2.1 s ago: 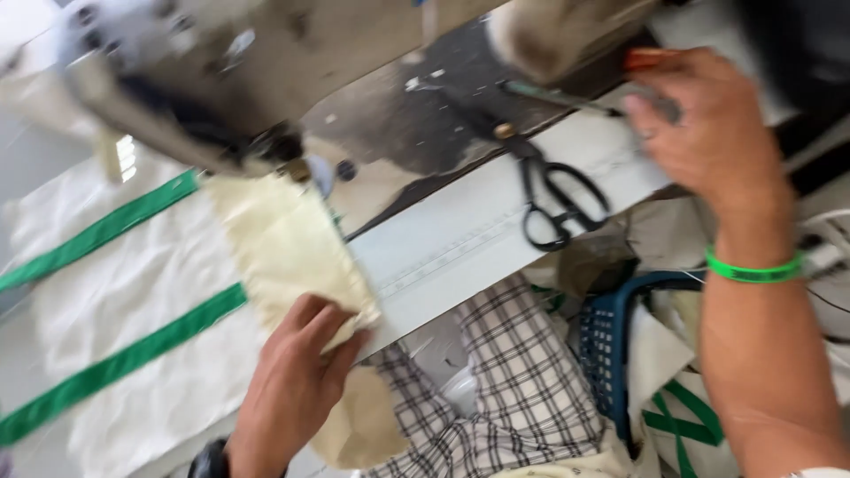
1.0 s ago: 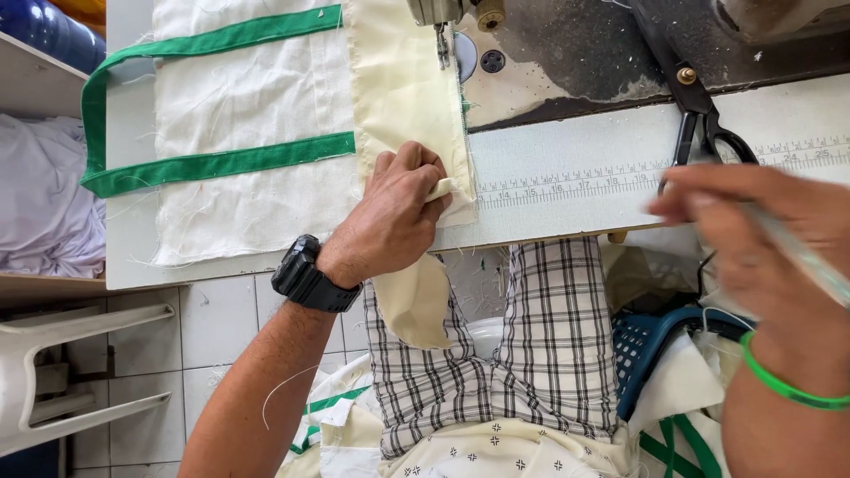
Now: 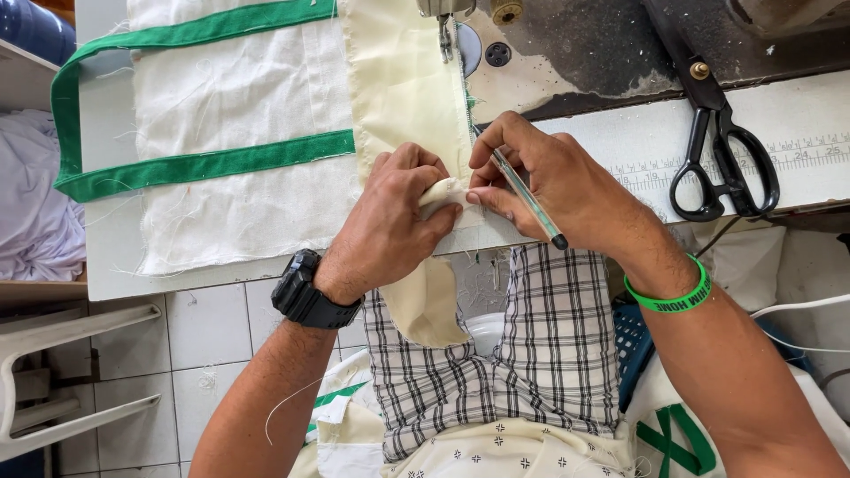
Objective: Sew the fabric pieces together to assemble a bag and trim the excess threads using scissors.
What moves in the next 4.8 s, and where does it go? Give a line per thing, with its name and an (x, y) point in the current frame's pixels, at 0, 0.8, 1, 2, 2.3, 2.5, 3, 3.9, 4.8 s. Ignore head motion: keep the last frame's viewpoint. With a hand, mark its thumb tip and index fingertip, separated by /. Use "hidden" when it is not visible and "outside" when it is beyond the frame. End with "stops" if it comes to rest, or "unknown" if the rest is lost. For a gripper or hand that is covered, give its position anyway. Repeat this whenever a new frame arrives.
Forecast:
white and cream fabric bag with green handles: (303, 85) (313, 79) (316, 80) (321, 87) (328, 78) (327, 75) (330, 69) (347, 67) (353, 71)
clear ballpoint pen: (523, 193) (562, 168) (556, 186) (793, 76) (833, 57) (810, 76) (797, 85) (813, 93) (813, 93)
left hand: (454, 210)/(442, 218) (465, 250)/(464, 223) (471, 258)/(467, 216) (462, 230)/(460, 233) (465, 235)/(469, 225) (469, 247)/(477, 219) (469, 257)/(480, 204) (540, 301)/(498, 217) (514, 192)/(500, 132)
right hand: (471, 198)/(481, 164) (487, 161)/(509, 199) (485, 171)/(507, 201) unknown

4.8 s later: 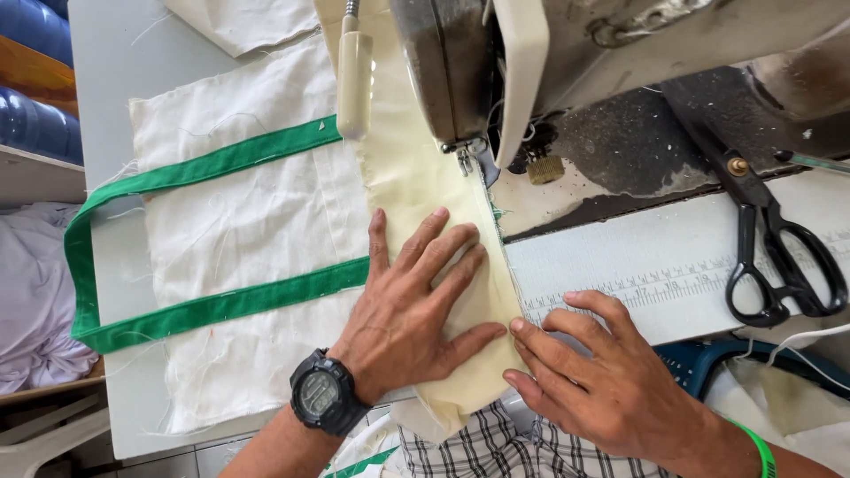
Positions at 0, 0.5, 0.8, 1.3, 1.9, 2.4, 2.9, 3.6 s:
white and cream fabric bag with green handles: (312, 212) (310, 210) (305, 195) (305, 171) (293, 164) (262, 172) (284, 141) (293, 135)
left hand: (504, 324)/(481, 254) (500, 318)/(477, 250) (490, 301)/(469, 231) (482, 279)/(462, 212) (476, 259)/(458, 191) (465, 261)/(446, 195) (478, 279)/(473, 263) (474, 285)/(475, 259)
right hand: (504, 377)/(519, 345) (500, 351)/(520, 341) (489, 332)/(510, 319) (479, 306)/(506, 301) (480, 293)/(501, 276) (473, 302)/(479, 277) (489, 289)/(495, 254) (488, 306)/(503, 270)

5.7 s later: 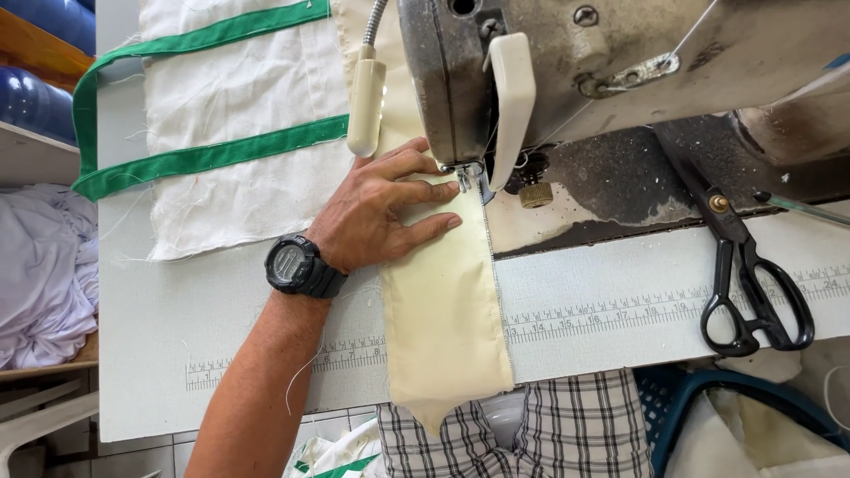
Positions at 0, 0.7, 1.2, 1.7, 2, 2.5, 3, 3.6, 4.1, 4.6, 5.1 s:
white and cream fabric bag with green handles: (303, 77) (307, 79) (282, 98) (280, 101) (284, 102) (288, 104) (286, 105) (293, 103) (301, 102) stops
black tailor's scissors: (728, 226) (728, 226) (700, 246) (672, 208) (739, 237) (667, 208) (655, 219) (655, 221) (645, 223) stops
left hand: (453, 221)/(455, 192) (451, 220)/(457, 198) (495, 263)/(434, 220) (469, 239)/(454, 235) (457, 232)/(443, 235) (468, 240)/(450, 239) (463, 235)/(451, 238) (460, 236)/(451, 238) (452, 232)/(445, 230) (470, 242)/(469, 224) (468, 242)/(467, 225)

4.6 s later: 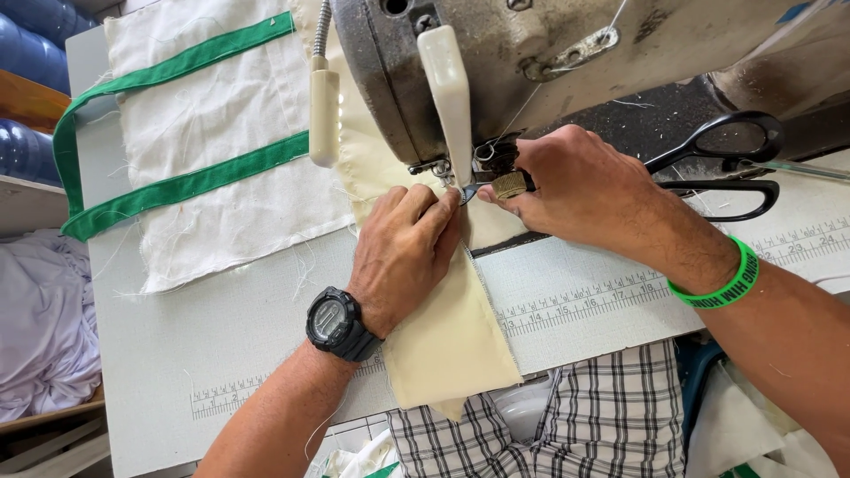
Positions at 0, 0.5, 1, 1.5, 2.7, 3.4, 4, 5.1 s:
white and cream fabric bag with green handles: (279, 90) (276, 92) (276, 91) (279, 93) (279, 94) (278, 105) (315, 322) (306, 332)
black tailor's scissors: (631, 173) (626, 169) (630, 177) (631, 173) (632, 180) (633, 169) (630, 207) (630, 207)
left hand: (460, 211)/(456, 195) (458, 213)/(454, 196) (454, 208)/(447, 206) (454, 209)/(450, 204) (453, 212)/(456, 202) (389, 204)/(368, 143) (415, 294)/(357, 242) (379, 227)/(364, 130)
right hand: (482, 198)/(534, 196) (480, 195)/(530, 192) (486, 200)/(542, 187) (486, 200)/(536, 196) (488, 188)/(533, 193) (548, 143)/(533, 131) (529, 213)/(541, 179) (423, 460)/(422, 419)

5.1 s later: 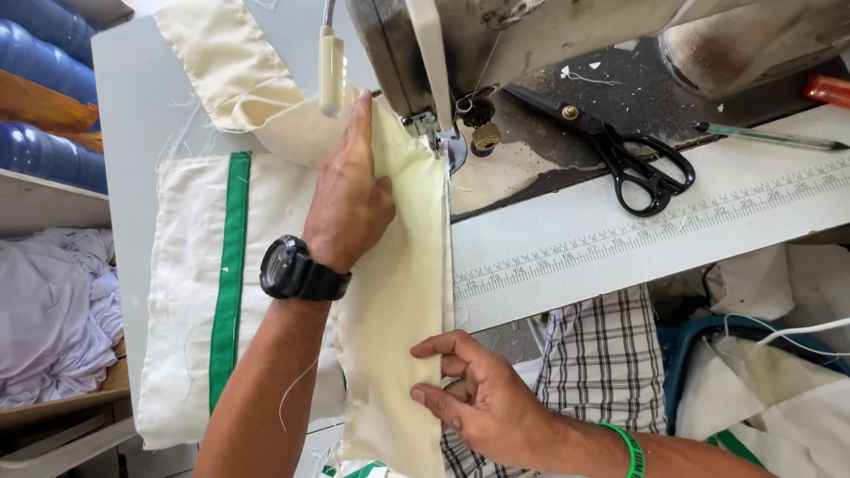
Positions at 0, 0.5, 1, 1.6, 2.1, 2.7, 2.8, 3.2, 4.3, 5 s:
white and cream fabric bag with green handles: (312, 279) (323, 282) (344, 316) (343, 315) (341, 314) (343, 310) (344, 310) (341, 312) (344, 294) (330, 285)
left hand: (378, 189)/(365, 99) (423, 185)/(420, 167) (429, 193)/(418, 190) (424, 166)/(412, 171) (419, 174)/(409, 184) (425, 180)/(425, 181) (433, 184)/(422, 173) (444, 199)/(422, 177) (433, 274)/(406, 213) (445, 203)/(428, 179)
right hand: (419, 397)/(418, 364) (443, 384)/(457, 389) (510, 381)/(513, 397) (442, 224)/(442, 182) (442, 228)/(453, 197) (444, 228)/(456, 201) (445, 226)/(458, 201) (443, 223)/(456, 199) (455, 232)/(469, 219) (453, 237)/(464, 225)

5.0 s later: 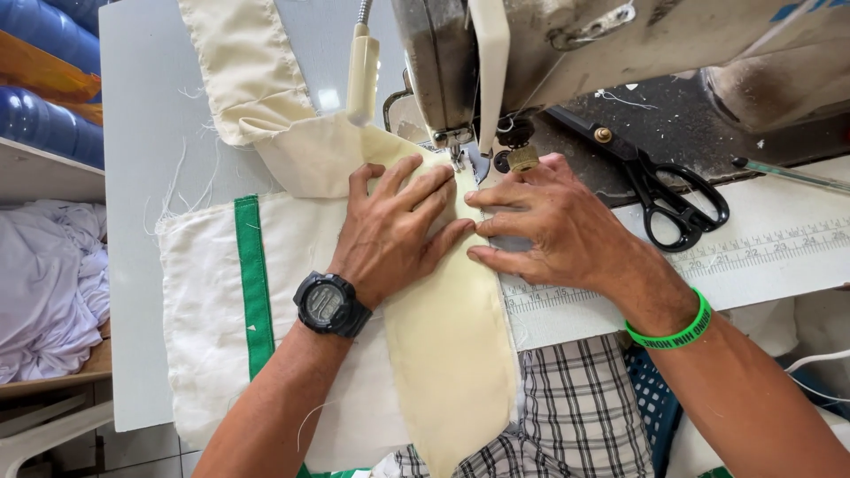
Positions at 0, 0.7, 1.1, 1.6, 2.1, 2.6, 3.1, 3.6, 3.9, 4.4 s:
white and cream fabric bag with green handles: (340, 295) (344, 296) (340, 263) (354, 309) (360, 307) (360, 286) (353, 282) (355, 286) (355, 290) (358, 312)
left hand: (468, 217)/(451, 189) (465, 205)/(450, 166) (432, 217)/(413, 160) (501, 442)/(531, 422) (494, 464)/(519, 427) (514, 472)/(534, 432) (501, 432)/(521, 413) (507, 452)/(526, 429) (505, 455)/(525, 432) outside/(530, 457)
right hand: (472, 252)/(486, 241) (467, 257)/(482, 225) (521, 341)/(516, 306) (532, 414)/(514, 373) (527, 423)/(520, 405) (531, 422)/(525, 406) (530, 424)/(516, 400) (545, 435)/(530, 362) (546, 437)/(529, 361) (553, 445)/(540, 392)

